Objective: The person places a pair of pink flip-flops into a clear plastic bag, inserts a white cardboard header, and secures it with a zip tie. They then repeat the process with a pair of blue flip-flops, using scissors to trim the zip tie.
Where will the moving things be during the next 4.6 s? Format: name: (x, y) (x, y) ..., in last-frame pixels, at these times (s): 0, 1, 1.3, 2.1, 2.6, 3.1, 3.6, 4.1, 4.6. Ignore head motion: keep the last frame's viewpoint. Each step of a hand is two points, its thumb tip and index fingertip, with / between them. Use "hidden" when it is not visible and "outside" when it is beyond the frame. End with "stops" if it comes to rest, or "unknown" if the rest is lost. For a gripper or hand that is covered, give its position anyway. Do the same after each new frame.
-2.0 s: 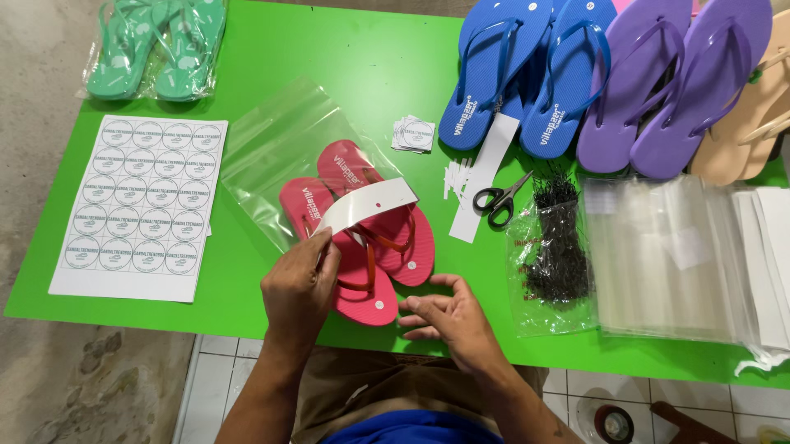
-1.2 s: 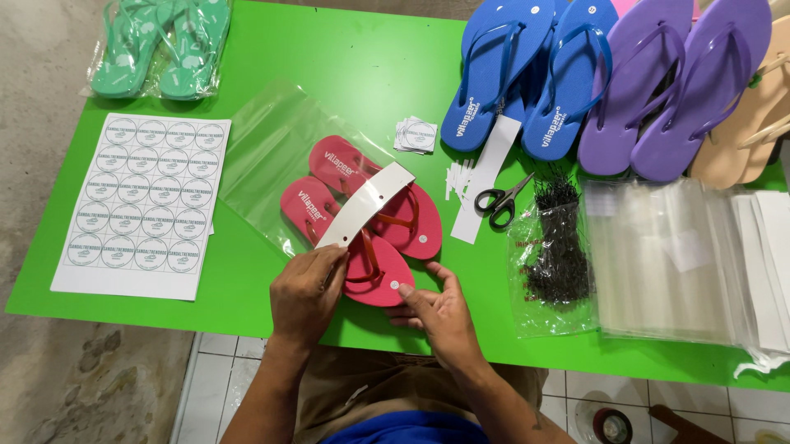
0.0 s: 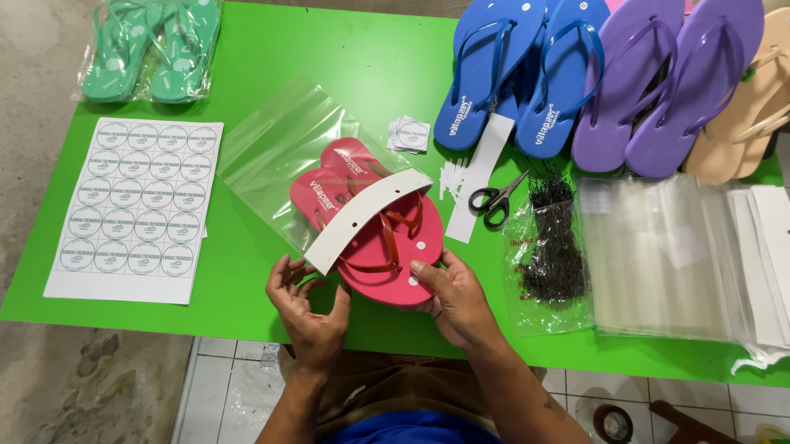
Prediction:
pink flip-flop: (358, 241) (342, 234) (335, 233) (312, 233) (307, 234) (304, 234) (315, 233) (321, 224) (325, 222)
pink flip-flop: (385, 201) (371, 200) (371, 200) (355, 197) (358, 204) (358, 202) (361, 201) (371, 195) (371, 195)
clear plastic bag with white header: (318, 175) (332, 196) (346, 224) (340, 224) (343, 229) (344, 226) (349, 227) (358, 220) (361, 220)
left hand: (344, 287)/(287, 257) (368, 293)/(375, 293) (382, 335)/(383, 323) (372, 324)/(381, 290) (375, 326)/(379, 288) (376, 326)/(380, 294) (380, 329)/(385, 302) (379, 328)/(386, 303) (385, 331)/(392, 308)
right hand: (421, 265)/(414, 245) (398, 267)/(394, 253) (404, 284)/(404, 274) (388, 273)/(388, 252) (391, 298)/(384, 302) (381, 312)/(378, 305) (409, 287)/(410, 278) (394, 310)/(394, 290) (390, 304)/(390, 278)

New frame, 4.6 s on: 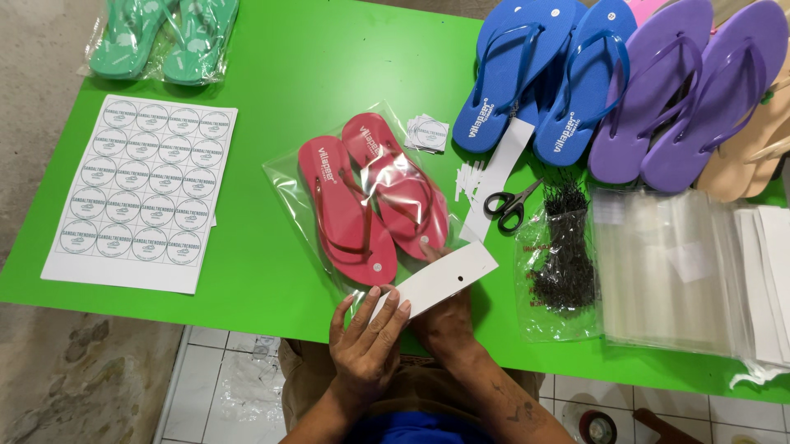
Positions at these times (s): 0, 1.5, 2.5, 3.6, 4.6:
pink flip-flop: (346, 212) (330, 241) (332, 244) (303, 280) (305, 295)
pink flip-flop: (397, 187) (376, 204) (373, 203) (325, 223) (329, 225)
clear plastic bag with white header: (377, 212) (364, 235) (364, 236) (332, 260) (330, 269)
left hand: (395, 325)/(405, 303) (341, 128)/(334, 129) (327, 133)/(311, 140) (251, 227)/(236, 205) (254, 247)/(233, 225)
right hand: (400, 299)/(403, 273) (402, 270)/(410, 233) (443, 307)/(432, 266) (425, 303)/(431, 314) (429, 144)/(446, 120)

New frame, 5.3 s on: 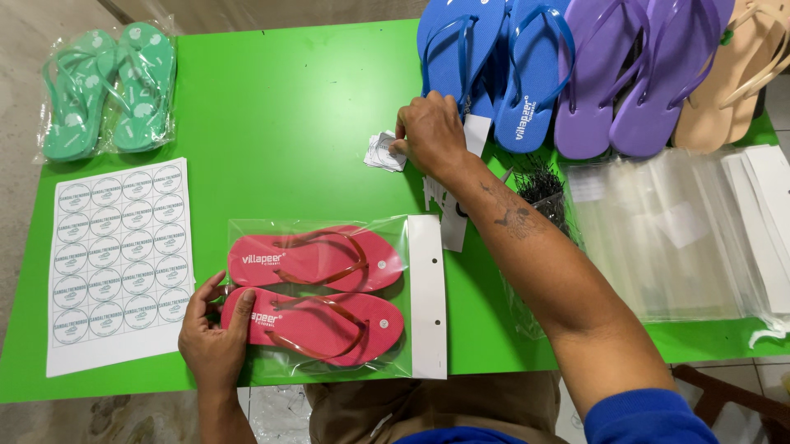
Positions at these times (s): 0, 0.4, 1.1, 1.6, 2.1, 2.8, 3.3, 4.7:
pink flip-flop: (314, 326) (328, 319) (328, 319) (328, 319) (328, 319) (328, 319) (328, 319) (316, 310)
pink flip-flop: (316, 259) (336, 254) (336, 254) (336, 254) (336, 254) (336, 254) (336, 254) (314, 250)
small square logo label: (388, 152) (391, 148) (396, 148) (398, 149) (400, 149) (415, 141) (422, 155) (408, 289)
left hand: (253, 293)/(224, 274) (234, 289)/(195, 276) (396, 164)/(392, 137) (402, 170)/(386, 135) (399, 164)/(389, 142) (402, 149)/(399, 143) (415, 163)/(398, 142) (244, 287)/(224, 269)
right hand: (391, 153)/(404, 140) (395, 137)/(405, 138) (433, 166)/(431, 158) (434, 170)/(431, 162) (435, 170)/(431, 163) (444, 154)/(434, 158) (436, 164)/(428, 167) (440, 289)/(438, 289)

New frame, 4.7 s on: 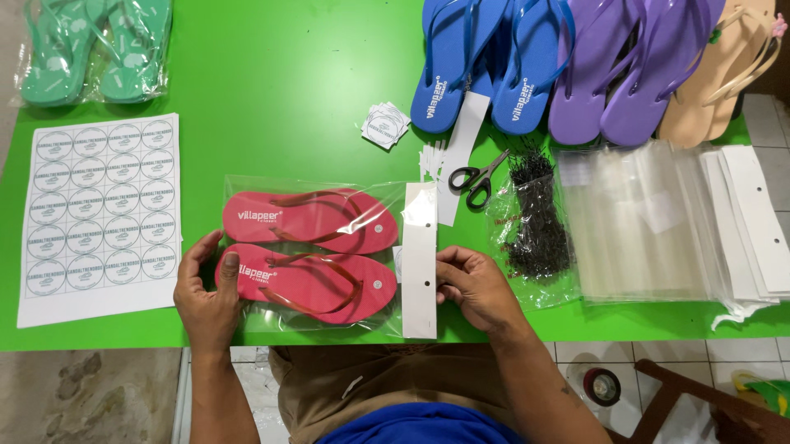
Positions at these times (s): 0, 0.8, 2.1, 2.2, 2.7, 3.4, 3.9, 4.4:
pink flip-flop: (307, 282) (304, 284) (318, 291) (322, 291) (303, 291) (303, 250) (309, 250) (317, 256)
pink flip-flop: (310, 220) (306, 221) (383, 315) (385, 309) (364, 290) (355, 222) (362, 225) (365, 223)
clear plastic bag with white header: (328, 258) (326, 258) (361, 282) (364, 280) (342, 273) (322, 221) (330, 226) (337, 227)
small square logo label: (402, 263) (368, 259) (385, 245) (381, 238) (343, 226) (302, 181) (308, 182) (314, 180)
left hand: (238, 252)/(217, 234) (246, 256)/(226, 239) (273, 403)/(261, 383) (246, 334)/(242, 327) (279, 185)/(275, 185) (225, 178)/(219, 184) (275, 116)/(245, 100) (350, 100)/(340, 106)
right hand: (434, 263)/(432, 263) (385, 257)/(388, 262) (434, 219)/(434, 198) (427, 210)/(424, 191) (383, 186)/(386, 162) (424, 243)/(424, 246) (440, 267)/(438, 270) (441, 269)/(440, 284)

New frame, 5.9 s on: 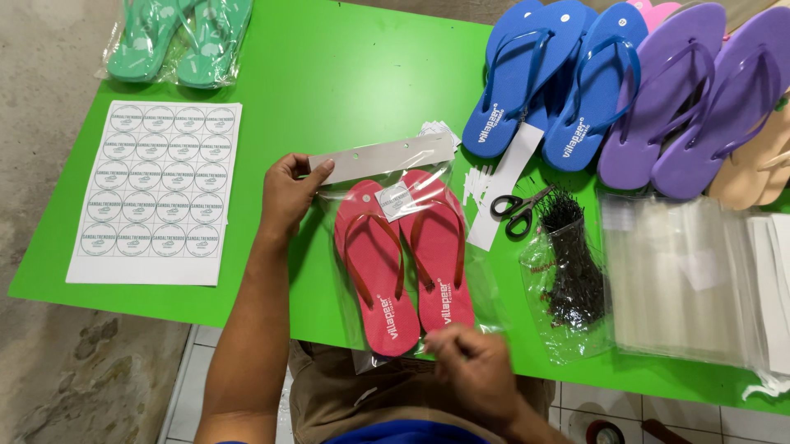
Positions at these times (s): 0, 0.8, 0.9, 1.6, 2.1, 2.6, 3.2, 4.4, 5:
pink flip-flop: (374, 268) (379, 255) (378, 254) (371, 268) (369, 258) (371, 267) (367, 270) (373, 250) (370, 254)
pink flip-flop: (437, 257) (443, 252) (442, 250) (436, 268) (435, 257) (436, 261) (435, 272) (438, 259) (435, 262)
clear plastic bag with white header: (399, 252) (411, 239) (409, 240) (406, 251) (404, 244) (402, 247) (403, 256) (408, 241) (404, 245)
small square logo label: (396, 201) (414, 191) (412, 190) (411, 207) (408, 197) (408, 203) (410, 212) (415, 197) (412, 198)
left hand: (327, 163)/(322, 167) (352, 156)/(352, 149) (349, 150)/(352, 148) (348, 149)/(360, 164) (332, 142)/(353, 152) (347, 157)/(352, 155) (351, 166)/(357, 164) (368, 152)/(366, 153) (364, 151)/(364, 155)
right hand: (435, 338)/(430, 351) (470, 146)/(473, 152) (465, 153)/(469, 152) (460, 158)/(457, 156) (469, 156)/(464, 153) (471, 151)/(462, 158) (474, 164)/(466, 169) (476, 149)/(468, 152) (467, 154)/(463, 154)

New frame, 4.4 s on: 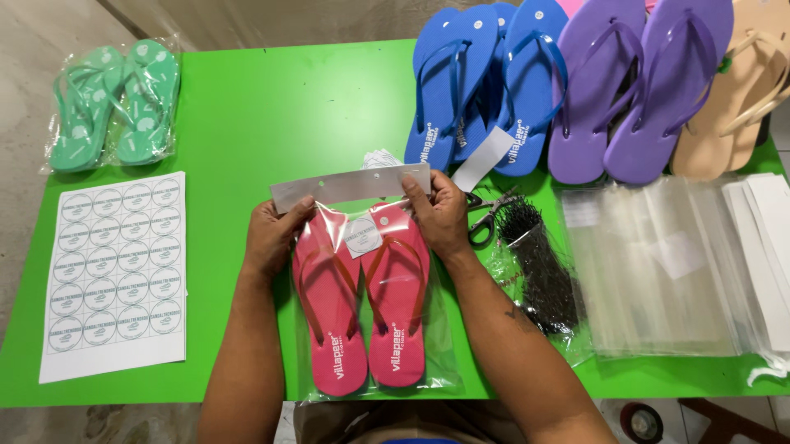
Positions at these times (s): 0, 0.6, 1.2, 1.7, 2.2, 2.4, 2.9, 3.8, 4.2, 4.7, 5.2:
pink flip-flop: (328, 298) (326, 303) (318, 308) (318, 307) (315, 300) (314, 301) (302, 284) (194, 157) (202, 150) stops
pink flip-flop: (396, 294) (394, 297) (387, 300) (386, 299) (383, 293) (382, 294) (369, 265) (256, 147) (265, 150) (268, 139) (269, 136)
clear plastic bag with white header: (363, 281) (359, 286) (355, 290) (355, 288) (352, 284) (350, 283) (333, 257) (232, 141) (244, 141) (241, 136) (239, 135)
small square logo label: (362, 236) (359, 237) (353, 240) (351, 239) (351, 235) (348, 234) (324, 213) (221, 100) (237, 100) (224, 95) (223, 100)
left hand: (307, 201)/(307, 200) (303, 200)/(306, 202) (296, 202)/(303, 202) (299, 209)/(302, 200) (287, 194)/(298, 194) (286, 193)/(298, 194) (251, 181)/(263, 180) (177, 191)/(153, 184) (205, 194)/(157, 182) (246, 200)/(240, 177) (277, 201)/(253, 175)
right hand: (407, 178)/(403, 181) (401, 185)/(398, 185) (393, 187)/(393, 188) (396, 185)/(394, 183) (409, 178)/(402, 185) (419, 176)/(404, 187) (380, 212)/(380, 191) (275, 170)/(288, 152) (313, 234)/(324, 210) (327, 235)/(330, 226) (329, 238)/(331, 232)

